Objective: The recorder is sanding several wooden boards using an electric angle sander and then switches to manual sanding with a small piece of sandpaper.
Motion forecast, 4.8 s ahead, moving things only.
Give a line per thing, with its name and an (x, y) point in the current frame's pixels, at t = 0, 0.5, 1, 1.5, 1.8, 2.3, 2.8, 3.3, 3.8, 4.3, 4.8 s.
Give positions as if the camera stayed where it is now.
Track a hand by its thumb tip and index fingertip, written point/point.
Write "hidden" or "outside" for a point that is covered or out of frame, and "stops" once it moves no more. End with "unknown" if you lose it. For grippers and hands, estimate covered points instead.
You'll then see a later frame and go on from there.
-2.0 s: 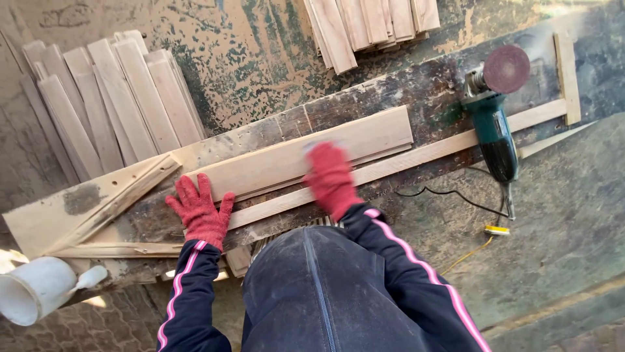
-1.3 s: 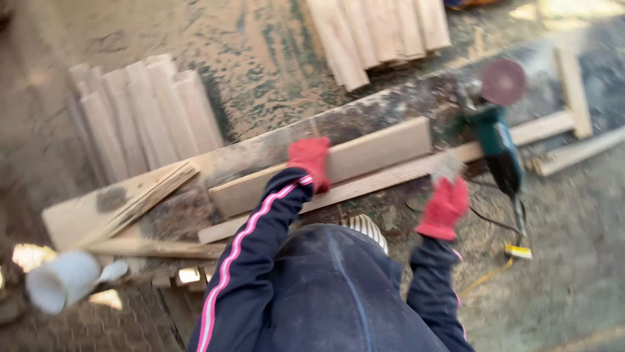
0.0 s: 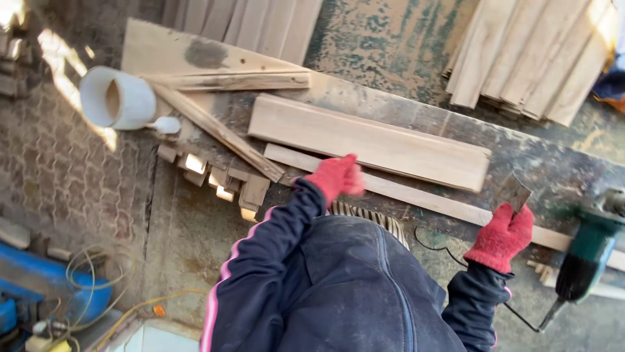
wide pale wooden board: (369, 143) (388, 147) (396, 145) (404, 144) (405, 143) (402, 146) (405, 147) (399, 151) (415, 149) (409, 145) (411, 150)
small piece of sandpaper: (514, 194) (479, 153) (477, 160) (481, 171) (364, 140) (419, 160) (476, 166) (485, 157) (395, 128) (441, 139) (426, 167)
left hand: (353, 156)/(352, 167) (352, 130)/(343, 104) (342, 112)/(347, 85) (341, 117)/(337, 88) (331, 113)/(335, 90) (332, 113)/(334, 91) (327, 111)/(327, 83) (322, 108)/(325, 79) (315, 102)/(317, 74) (316, 102)/(317, 73) (332, 98)/(306, 70)
right hand: (507, 207)/(512, 201) (471, 175)/(481, 155) (427, 164)/(445, 147) (425, 165)/(444, 151) (339, 153)/(351, 134) (392, 164)/(405, 148) (448, 169)/(460, 166) (450, 166)/(472, 156) (382, 138)/(393, 123) (413, 150)/(433, 136) (424, 178)/(433, 166)

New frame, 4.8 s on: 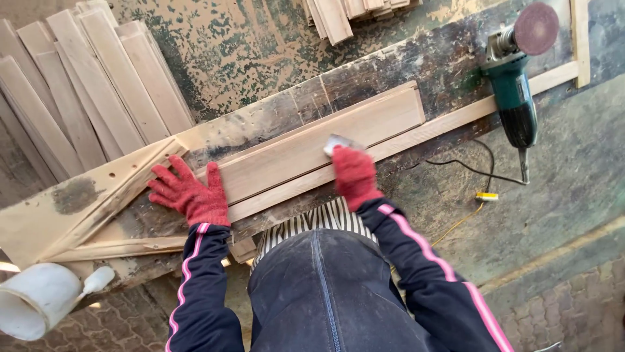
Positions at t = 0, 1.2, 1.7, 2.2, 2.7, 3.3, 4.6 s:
small piece of sandpaper: (339, 146) (333, 114) (318, 123) (313, 125) (356, 113) (329, 117) (355, 110)
left hand: (216, 163)/(175, 158) (215, 159)/(187, 148) (214, 160)/(185, 151) (213, 161)/(185, 152) (214, 161)/(186, 151) (213, 163)/(181, 154) (215, 160)/(185, 148)
right hand: (344, 155)/(343, 141) (328, 127)/(325, 123) (312, 136)/(311, 132) (307, 138)/(306, 136) (350, 124)/(349, 122) (296, 158)/(316, 122) (336, 135)/(342, 111)

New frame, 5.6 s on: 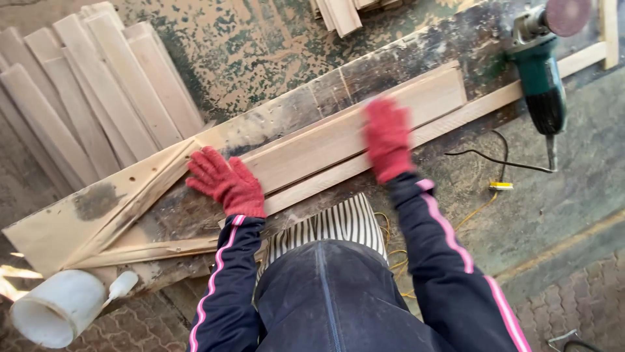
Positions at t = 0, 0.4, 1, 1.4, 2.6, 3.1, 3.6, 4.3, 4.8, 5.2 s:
small piece of sandpaper: (377, 103) (302, 147) (368, 105) (397, 106) (347, 129) (338, 134) (360, 129) (427, 89) (444, 84) (398, 94)
left hand: (238, 158)/(207, 147) (237, 155)/(207, 144) (236, 152)/(206, 140) (235, 151)/(207, 138) (243, 154)/(214, 143) (248, 156)/(218, 146) (290, 154)/(267, 139) (303, 160)/(284, 141) stops
right hand: (363, 128)/(361, 109) (303, 169)/(300, 145) (345, 137)/(358, 101) (375, 133)/(396, 106) (334, 168)/(339, 127) (340, 168)/(337, 134) (354, 161)/(349, 134) (400, 127)/(408, 98) (410, 116)/(417, 89) (385, 121)/(382, 101)

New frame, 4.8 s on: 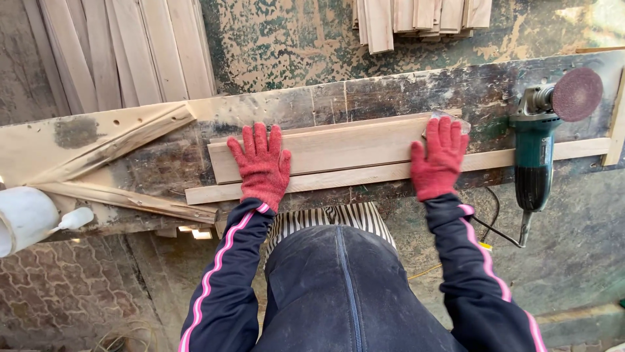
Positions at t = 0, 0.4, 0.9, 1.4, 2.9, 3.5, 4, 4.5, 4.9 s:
wide pale wooden board: (335, 148) (335, 151) (332, 149) (331, 149) (337, 143) (304, 154) (260, 147) (235, 150) (237, 155)
small piece of sandpaper: (449, 124) (403, 120) (387, 124) (397, 152) (457, 121) (336, 136) (217, 151) (259, 141) (151, 165)
left hand: (288, 152)/(276, 128) (289, 154)/(277, 129) (285, 153)/(273, 128) (286, 153)/(275, 127) (287, 159)/(280, 141) (238, 190)/(226, 173) (201, 186)/(184, 177) (177, 188)/(149, 185) (172, 191)/(151, 185)
right hand: (408, 145)/(423, 121) (383, 142)/(385, 122) (366, 152)/(370, 126) (374, 184)/(373, 163) (417, 136)/(433, 114) (322, 172)/(318, 149) (217, 186)/(206, 168) (270, 174)/(253, 159) (170, 202)/(160, 181)

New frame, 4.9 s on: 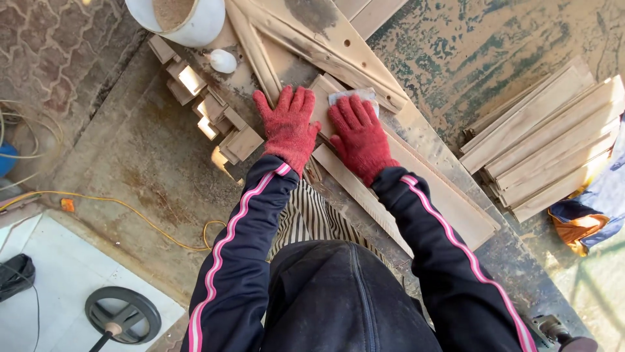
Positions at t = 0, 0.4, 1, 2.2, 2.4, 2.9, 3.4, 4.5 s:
wide pale wooden board: (402, 166) (398, 162) (407, 165) (408, 170) (411, 167) (407, 164) (406, 167) (414, 172)
small piece of sandpaper: (353, 100) (410, 156) (425, 176) (428, 158) (455, 195) (420, 200) (386, 171) (352, 126)
left hand: (320, 121)/(309, 94) (320, 123)/(308, 95) (325, 121)/(316, 93) (307, 119)/(314, 97) (307, 114)/(318, 95) stops
right hand: (331, 140)/(334, 111) (379, 177)/(381, 158) (392, 190)/(398, 172) (399, 166)/(419, 154) (418, 185)/(442, 181) (381, 183)/(404, 180) (354, 168)/(372, 156) (322, 140)/(337, 126)

